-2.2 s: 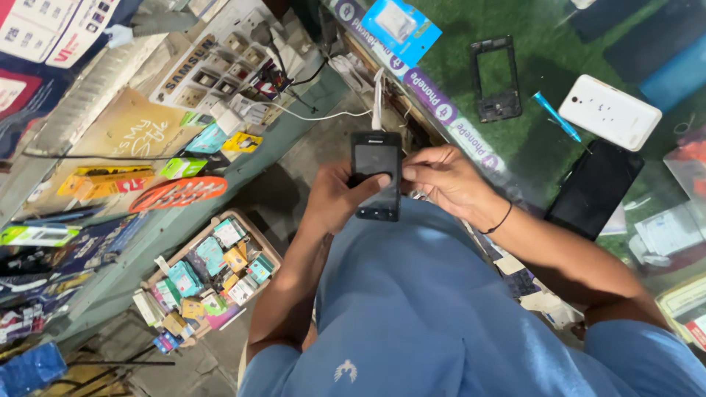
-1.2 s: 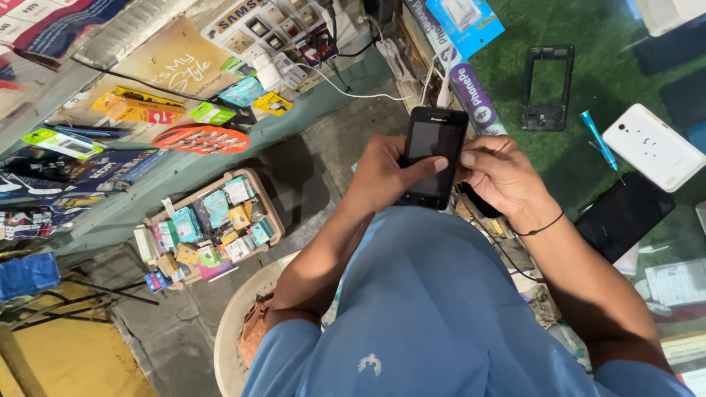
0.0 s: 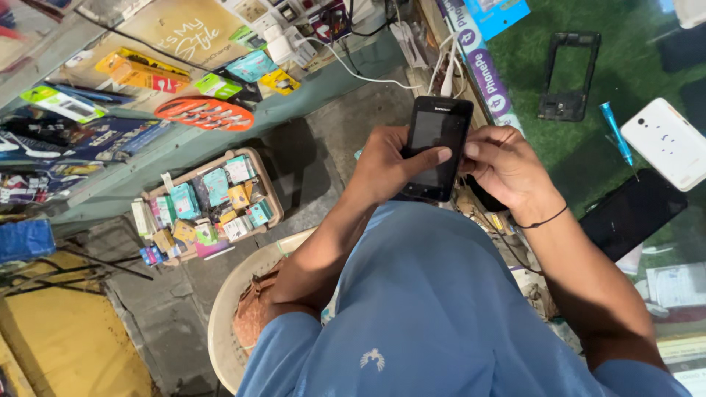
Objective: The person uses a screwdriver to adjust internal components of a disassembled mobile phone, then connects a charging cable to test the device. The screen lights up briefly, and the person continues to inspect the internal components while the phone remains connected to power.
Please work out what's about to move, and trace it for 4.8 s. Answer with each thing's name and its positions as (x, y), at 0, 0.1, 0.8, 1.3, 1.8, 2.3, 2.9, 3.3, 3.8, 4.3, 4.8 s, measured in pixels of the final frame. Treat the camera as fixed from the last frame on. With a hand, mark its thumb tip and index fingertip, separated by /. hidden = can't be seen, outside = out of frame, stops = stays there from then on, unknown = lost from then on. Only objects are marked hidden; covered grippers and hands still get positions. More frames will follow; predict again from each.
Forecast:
small black smartphone with open back: (436, 149) (435, 149) (432, 150) (442, 151) (453, 147) (449, 145) (453, 150) (450, 153) (448, 154) (449, 153) (453, 151)
left hand: (443, 155)/(444, 150) (441, 156)/(438, 154) (438, 158)/(431, 158) (448, 159)/(446, 156) (459, 155)/(458, 151) (455, 153)/(453, 151) (457, 157)/(454, 158) (456, 159)/(454, 159) (455, 163)/(450, 163) (457, 161)/(450, 163) (460, 159)/(457, 158)
right hand: (466, 139)/(464, 139) (463, 141)/(462, 140) (455, 146)/(453, 142) (467, 146)/(468, 138) (479, 141)/(478, 136) (478, 143)/(472, 140) (479, 147)/(476, 145) (476, 149)/(473, 146) (474, 150)/(472, 146) (477, 149)/(475, 145) (480, 148)/(479, 147)

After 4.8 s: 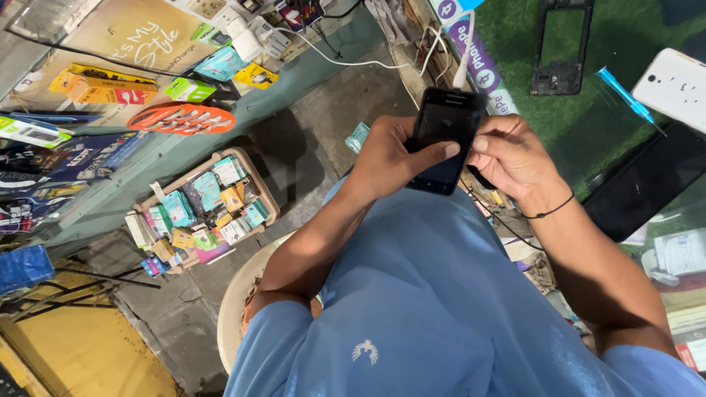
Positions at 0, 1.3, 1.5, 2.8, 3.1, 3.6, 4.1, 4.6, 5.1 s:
small black smartphone with open back: (445, 141) (442, 143) (443, 143) (439, 151) (437, 153) (437, 155) (442, 152) stops
right hand: (473, 134)/(472, 133) (471, 136)/(468, 134) (470, 136)/(469, 135) (471, 157)/(472, 152) (470, 156)/(471, 152) (470, 159)/(470, 154) (472, 156)/(472, 151) stops

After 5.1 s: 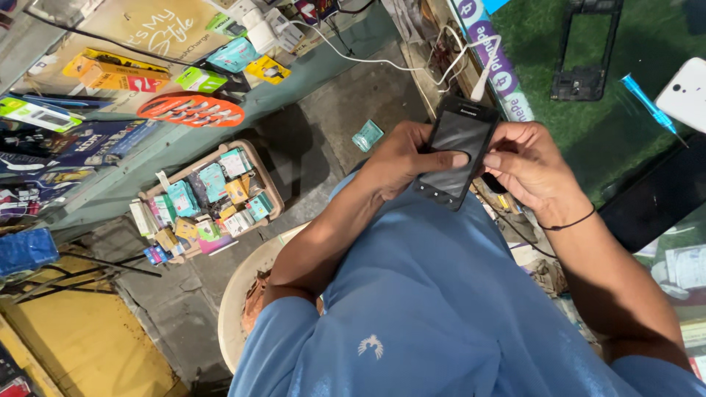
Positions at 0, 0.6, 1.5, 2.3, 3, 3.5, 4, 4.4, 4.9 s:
small black smartphone with open back: (457, 152) (459, 151) (460, 152) (451, 143) (448, 138) (428, 145) (404, 183) (411, 141) (389, 133)
white charging cable: (419, 68) (419, 68) (419, 68) (419, 68) (419, 68) (419, 68) (351, 57) (382, 85) (363, 86)
left hand: (460, 161)/(467, 152) (460, 159)/(466, 154) (461, 161)/(466, 155) (455, 156)/(453, 150) (453, 148)/(449, 136) (418, 130)/(417, 105) (340, 74)/(358, 79) (372, 126)/(401, 122) (343, 118)/(409, 118)
right hand: (488, 156)/(486, 148) (491, 155)/(492, 150) (494, 156)/(493, 150) (493, 150)/(485, 133) (454, 165)/(465, 141) (439, 167)/(449, 149) (419, 195)/(429, 176) (416, 170)/(424, 153) (394, 174)/(405, 147)

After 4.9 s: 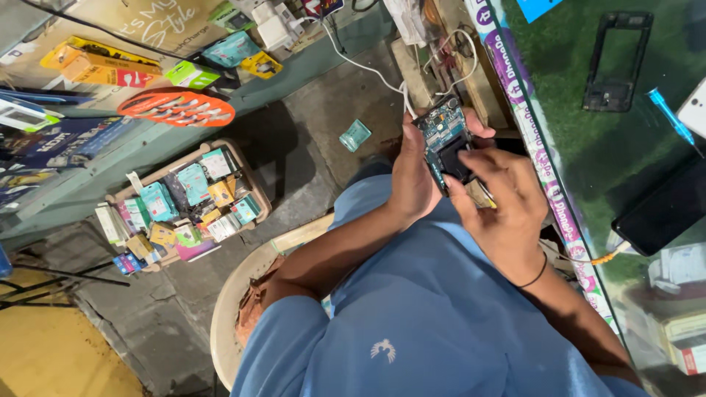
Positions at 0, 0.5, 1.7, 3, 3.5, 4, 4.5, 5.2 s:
small black smartphone with open back: (448, 141) (447, 136) (446, 135) (447, 137) (449, 135) (454, 130) (453, 127) (448, 124)
white charging cable: (395, 89) (392, 87) (399, 78) (402, 76) stops
black phone battery: (458, 161) (497, 175) (559, 379) (551, 382) (623, 297) (427, 253) (425, 250) (533, 180)
left hand: (401, 125)/(467, 126) (399, 116)/(467, 116) (397, 102)/(469, 112) (399, 101)/(471, 117) (403, 92)/(474, 115) (413, 84)/(482, 111) (414, 83)/(483, 106) (405, 78)/(476, 100)
right hand: (449, 182)/(468, 156) (472, 173)/(488, 161) (602, 337)/(593, 345) (580, 375)/(604, 362) (582, 275)/(596, 259) (429, 272)/(423, 261) (425, 278)/(425, 273) (540, 176)/(527, 185)

